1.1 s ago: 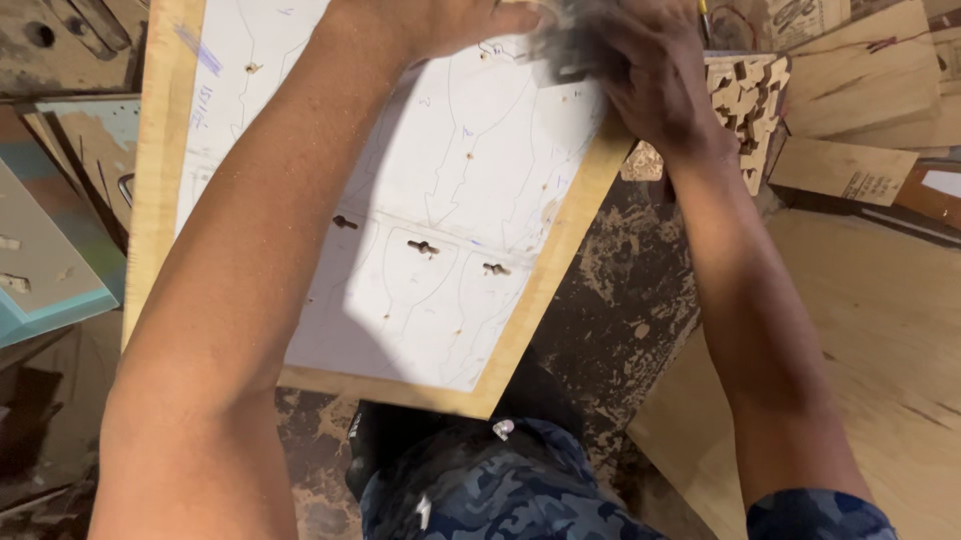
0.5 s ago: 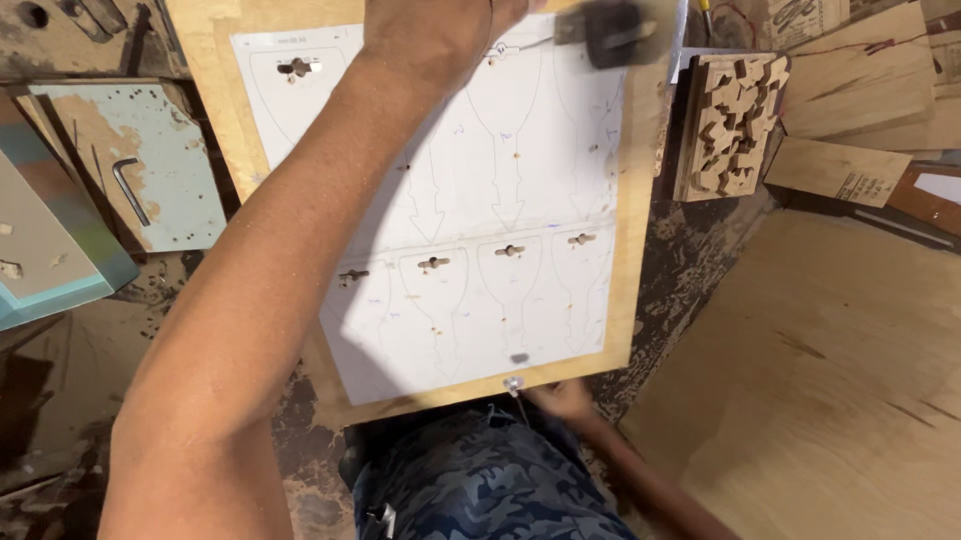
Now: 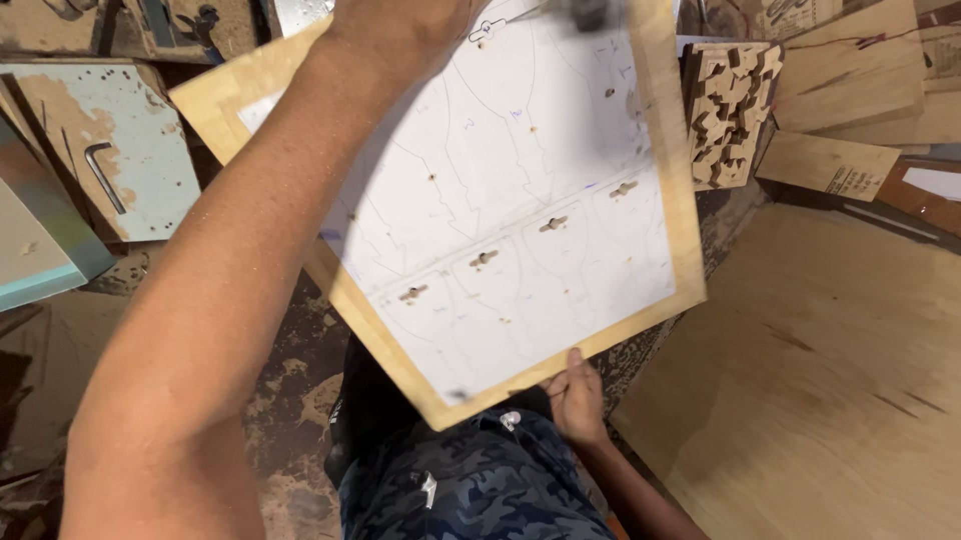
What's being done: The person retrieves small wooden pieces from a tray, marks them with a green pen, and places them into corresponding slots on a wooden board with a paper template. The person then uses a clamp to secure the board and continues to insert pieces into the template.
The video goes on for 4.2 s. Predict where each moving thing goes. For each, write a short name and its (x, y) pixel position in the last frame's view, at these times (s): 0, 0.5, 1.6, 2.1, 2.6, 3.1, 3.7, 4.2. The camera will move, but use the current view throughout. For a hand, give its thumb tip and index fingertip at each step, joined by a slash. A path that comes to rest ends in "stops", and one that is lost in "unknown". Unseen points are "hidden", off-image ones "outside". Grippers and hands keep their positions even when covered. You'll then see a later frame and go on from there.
wooden board with paper template: (495, 207) (553, 186) (638, 96) (634, 82) (638, 78) (632, 87) (623, 101) (633, 100)
right hand: (578, 355)/(555, 380) (600, 365)/(574, 388) (785, 202)/(814, 174) (781, 186)/(807, 159) (786, 175)/(813, 145) (776, 188)/(804, 157) (756, 219)/(787, 190) (663, 319)/(653, 317)

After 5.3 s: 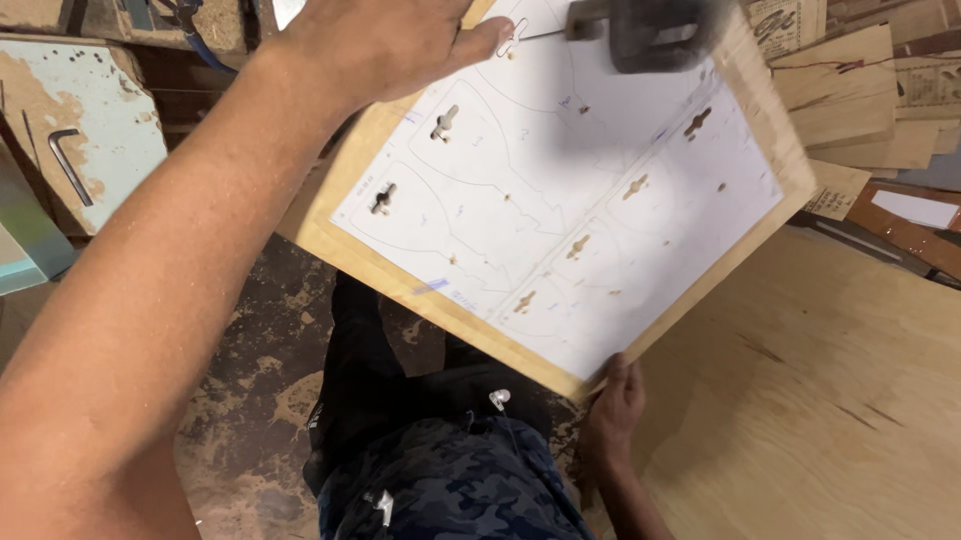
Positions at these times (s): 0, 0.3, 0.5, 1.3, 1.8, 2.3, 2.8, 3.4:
wooden board with paper template: (623, 135) (646, 105) (654, 99) (679, 79) (677, 51) (670, 85) (681, 48) (666, 15)
left hand: (501, 33)/(454, 17) (490, 46)/outside (462, 79)/(506, 24) (441, 160)/(524, 38) (442, 168)/(526, 43) (454, 176)/(516, 38) (471, 175)/(504, 37) (490, 164)/(484, 39)
right hand: (620, 359)/(597, 371) (671, 329)/(645, 344) (689, 322)/(663, 336) (595, 321)/(587, 297) (629, 290)/(619, 286) (639, 263)/(652, 247) (598, 256)/(631, 235) (622, 210)/(632, 186)

